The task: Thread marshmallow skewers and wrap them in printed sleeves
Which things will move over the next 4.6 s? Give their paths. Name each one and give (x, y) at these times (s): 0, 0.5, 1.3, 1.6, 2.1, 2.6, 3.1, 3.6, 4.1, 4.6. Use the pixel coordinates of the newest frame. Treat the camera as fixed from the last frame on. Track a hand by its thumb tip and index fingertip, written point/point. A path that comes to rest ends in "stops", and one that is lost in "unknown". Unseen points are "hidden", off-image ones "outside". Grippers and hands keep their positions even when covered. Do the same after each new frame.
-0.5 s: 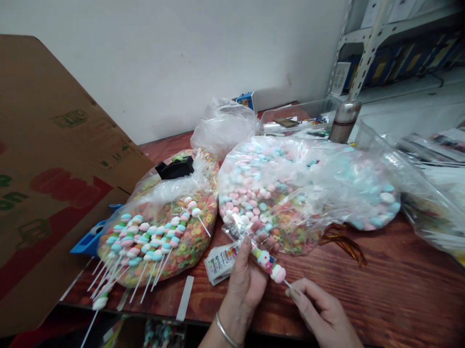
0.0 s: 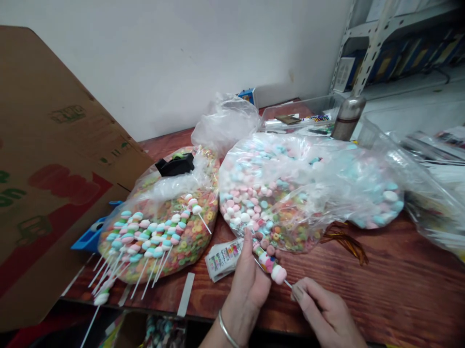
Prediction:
pastel marshmallow skewer: (269, 264) (266, 261) (266, 261) (268, 256) (269, 259) (270, 257) (268, 260) (273, 252) (276, 243) (287, 244)
clear printed sleeve: (254, 246) (254, 245) (255, 247) (261, 246) (258, 247) (261, 247) (265, 255) (271, 249) (276, 243) (287, 244)
left hand: (250, 228)/(259, 237) (249, 229)/(260, 238) (246, 231)/(259, 238) (256, 234)/(269, 241) (260, 231)/(263, 235) (264, 237)/(271, 240) (261, 237)/(271, 248) (278, 246)/(289, 254) (291, 258)/(298, 250) unknown
right hand: (298, 293)/(300, 312) (289, 297)/(284, 287) (286, 291)/(284, 298) (289, 287)/(289, 306) (290, 290)/(290, 302) (292, 291)/(285, 291) (291, 278)/(291, 305) (290, 272)/(285, 289) (298, 264)/(290, 274) (303, 266)/(296, 275)

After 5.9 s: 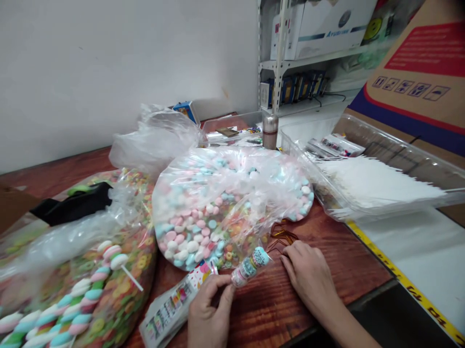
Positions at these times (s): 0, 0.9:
pastel marshmallow skewer: (249, 267) (260, 257)
clear printed sleeve: (249, 267) (260, 257)
left hand: (234, 285)/(236, 285) (248, 278)/(250, 277)
right hand: (286, 254)/(286, 259) (254, 287)/(253, 293)

